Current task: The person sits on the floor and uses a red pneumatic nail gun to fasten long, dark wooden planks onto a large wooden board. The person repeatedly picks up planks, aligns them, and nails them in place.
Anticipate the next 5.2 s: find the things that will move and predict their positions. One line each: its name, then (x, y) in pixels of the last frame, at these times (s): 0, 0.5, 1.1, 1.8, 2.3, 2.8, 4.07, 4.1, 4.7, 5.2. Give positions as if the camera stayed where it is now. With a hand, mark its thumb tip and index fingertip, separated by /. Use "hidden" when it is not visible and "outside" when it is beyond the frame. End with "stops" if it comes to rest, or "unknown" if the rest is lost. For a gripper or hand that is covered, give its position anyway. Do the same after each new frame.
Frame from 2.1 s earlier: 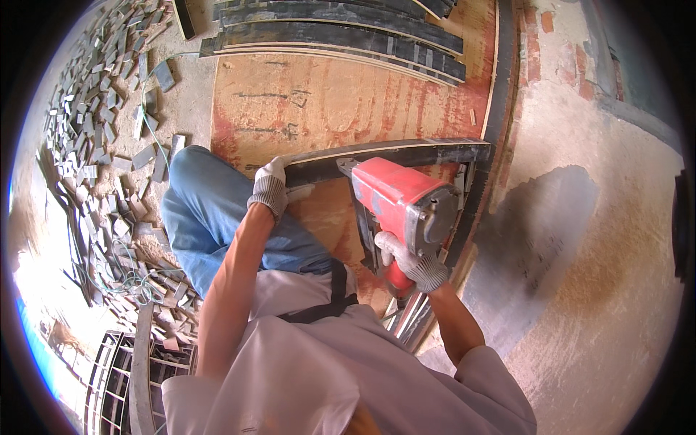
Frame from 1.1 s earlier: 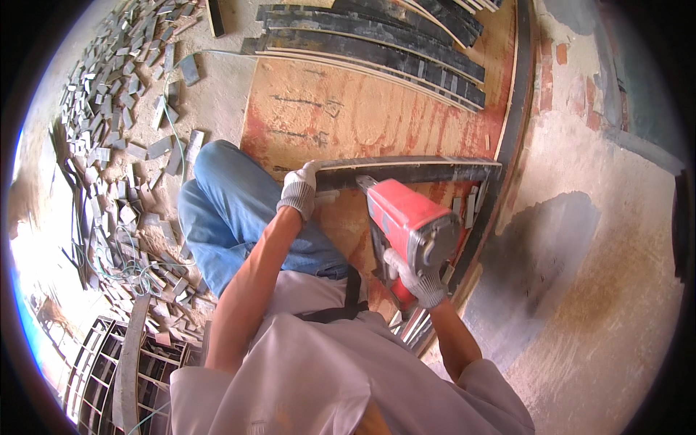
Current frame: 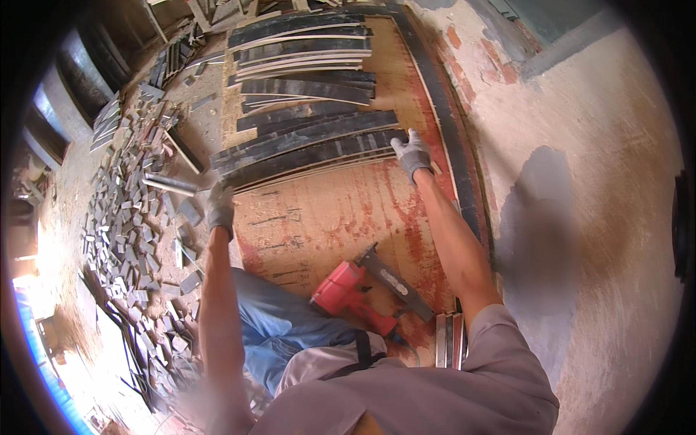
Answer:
pair of long dark planks: (313, 165) (312, 219) (325, 229) (319, 246) (334, 249) (336, 241) (328, 237) stops
left hand: (229, 189)/(223, 180) (233, 245)/(221, 235) (233, 238)/(227, 236) (228, 240)/(228, 239) (238, 250)/(235, 237) (232, 248)/(232, 246) (239, 253)/(236, 251) (239, 254)/(236, 251) (242, 257)/(236, 252) (240, 249)/(232, 240)
right hand: (395, 141)/(411, 132) (398, 202)/(406, 190) (404, 218)/(414, 206) (415, 227)/(410, 223) (427, 229)/(422, 226) (430, 213)/(426, 209) (420, 209)/(419, 207) (421, 209)/(420, 207) (422, 207)/(420, 207) (409, 218)/(410, 218)

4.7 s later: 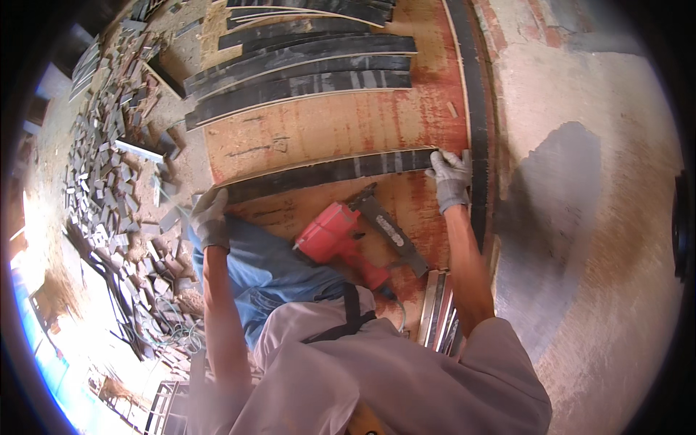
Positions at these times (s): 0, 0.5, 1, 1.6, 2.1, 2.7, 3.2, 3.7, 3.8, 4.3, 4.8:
red pneumatic nail gun: (335, 235) (335, 235) (335, 235) (335, 235) (333, 237) (477, 192) (471, 189) (456, 183) (455, 186) (429, 184) (405, 186)
pair of long dark planks: (328, 171) (326, 176) (324, 175) (329, 173) (323, 174) (323, 174) (320, 174) (319, 173) (317, 174) (311, 176) (316, 173)
left hand: (223, 192)/(217, 186) (220, 183)/(211, 173) (313, 170)/(311, 166) (312, 168)/(310, 165) (312, 168)/(309, 167) (312, 166)/(307, 167) (313, 165)/(308, 166) stops
right hand: (436, 152)/(434, 151) (421, 162)/(422, 161) (419, 161)/(420, 161) (428, 165)/(433, 161) (333, 260)/(361, 227) (463, 214)/(468, 230) (457, 211)/(457, 218) (444, 208)/(444, 218) (443, 209)/(444, 221) (420, 212)/(413, 207) (397, 216)/(390, 208)

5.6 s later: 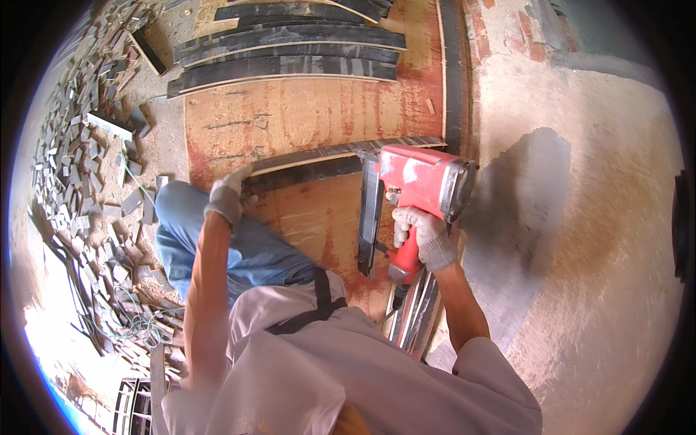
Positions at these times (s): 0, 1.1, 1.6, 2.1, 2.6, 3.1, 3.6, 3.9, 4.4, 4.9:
red pneumatic nail gun: (415, 190) (391, 201) (415, 193) (416, 196) (361, 210) (347, 216) (355, 229) (319, 230) (303, 220) (303, 220)
pair of long dark planks: (343, 159) (353, 162) (355, 159) (352, 161) (352, 160) (349, 160) (337, 153) (232, 59) (125, 94) (125, 94)
pair of long dark planks: (283, 65) (283, 65) (283, 65) (283, 65) (283, 65) (283, 65) (283, 65) (283, 65) (283, 65) (277, 111)
left hand: (246, 162)/(250, 172) (266, 177)/(270, 180) (264, 176)/(270, 180) (267, 178)/(270, 178) (268, 178)/(272, 178) (269, 177)/(275, 176) (254, 173)/(255, 183) (136, 183)/(148, 175) (152, 109)/(149, 107) (180, 131)/(167, 114)
right hand: (399, 211)/(392, 206) (376, 223)/(376, 236) (403, 218)/(398, 224) (401, 220)/(400, 224) (351, 239)/(354, 242) (341, 258)/(334, 245) (350, 270)/(356, 243) (319, 255)/(339, 223) (373, 121)/(388, 114) (381, 119)/(397, 105)

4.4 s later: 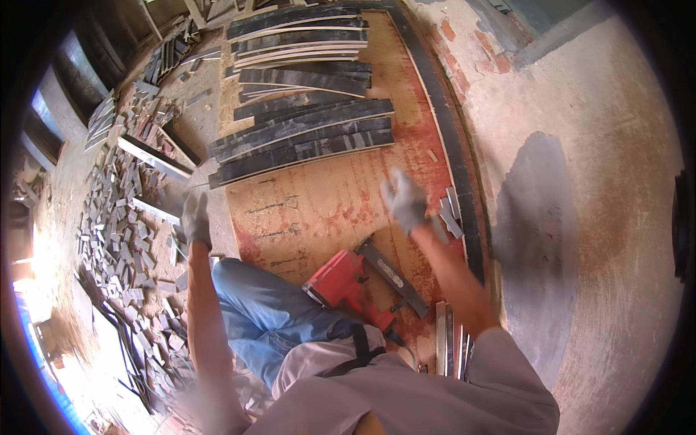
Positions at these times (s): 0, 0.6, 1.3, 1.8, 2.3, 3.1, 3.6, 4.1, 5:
pair of long dark planks: (304, 151) (306, 190) (328, 210) (329, 225) (328, 212) (323, 219) (323, 216) (323, 225) (325, 227)
left hand: (200, 196)/(197, 194) (228, 214)/(214, 200) (234, 223)/(228, 219) (230, 225)/(225, 224) (222, 224)/(224, 223) (234, 229)/(228, 224) (234, 227)/(228, 223) (229, 241)/(228, 237) (227, 244)/(224, 240)
right hand: (385, 183)/(396, 174) (395, 179)/(406, 163) (409, 205)/(418, 191) (418, 209)/(416, 206) (418, 192)/(416, 191) (415, 197)/(416, 196) (416, 195)/(416, 195) (411, 204)/(413, 199) (411, 211)/(416, 204)

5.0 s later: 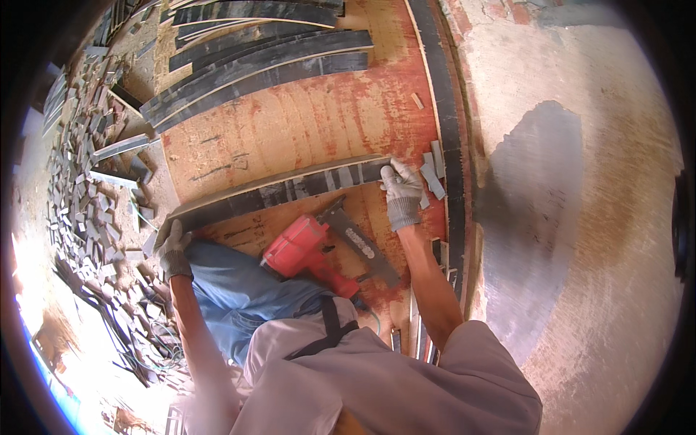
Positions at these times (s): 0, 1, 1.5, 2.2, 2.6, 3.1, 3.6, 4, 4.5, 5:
red pneumatic nail gun: (304, 248) (304, 248) (304, 248) (304, 248) (304, 248) (345, 255) (441, 197) (436, 186) (421, 183) (396, 185)
left hand: (175, 220)/(172, 215) (215, 196)/(197, 184) (311, 190)/(296, 167) (308, 178)/(299, 169) stops
right hand: (385, 167)/(391, 157) (380, 161)/(383, 160) (382, 160)/(384, 158) (382, 161)/(382, 159) (322, 281)/(346, 241) (353, 279)/(360, 246) (430, 226)/(434, 237) (429, 214)/(435, 226) (417, 218)/(417, 227) (394, 223)/(396, 234)

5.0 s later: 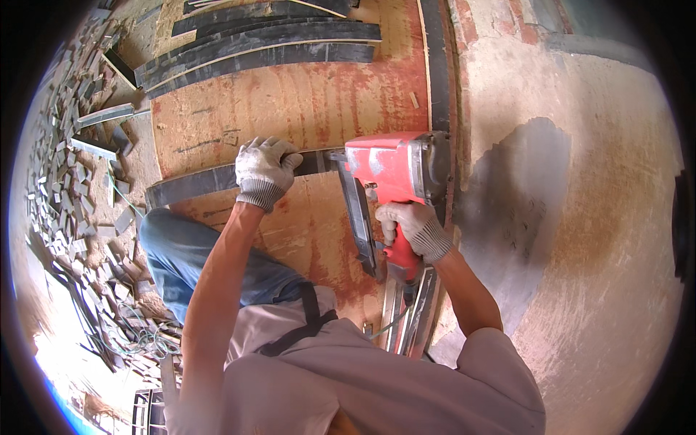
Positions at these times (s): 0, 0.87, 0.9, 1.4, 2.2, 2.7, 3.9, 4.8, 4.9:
red pneumatic nail gun: (389, 176) (371, 203) (367, 204) (383, 232) (383, 211) (355, 219) (305, 234) (331, 223) (335, 226)
pair of long dark planks: (274, 166) (268, 169) (265, 168) (276, 167) (326, 169) stops
left hand: (296, 156)/(290, 152) (202, 174)/(191, 165) (184, 182)/(169, 178) (164, 193)/(164, 195) (229, 192)/(234, 194) (230, 193)/(235, 194) (234, 194)/(240, 195) stops
right hand: (383, 214)/(383, 225) (361, 236)/(361, 244) (359, 237)/(359, 245) (362, 257)/(364, 257) (366, 237)/(368, 253) (342, 249)/(349, 262) (307, 267)/(302, 253) (324, 266)/(320, 252) (328, 264)/(324, 249)

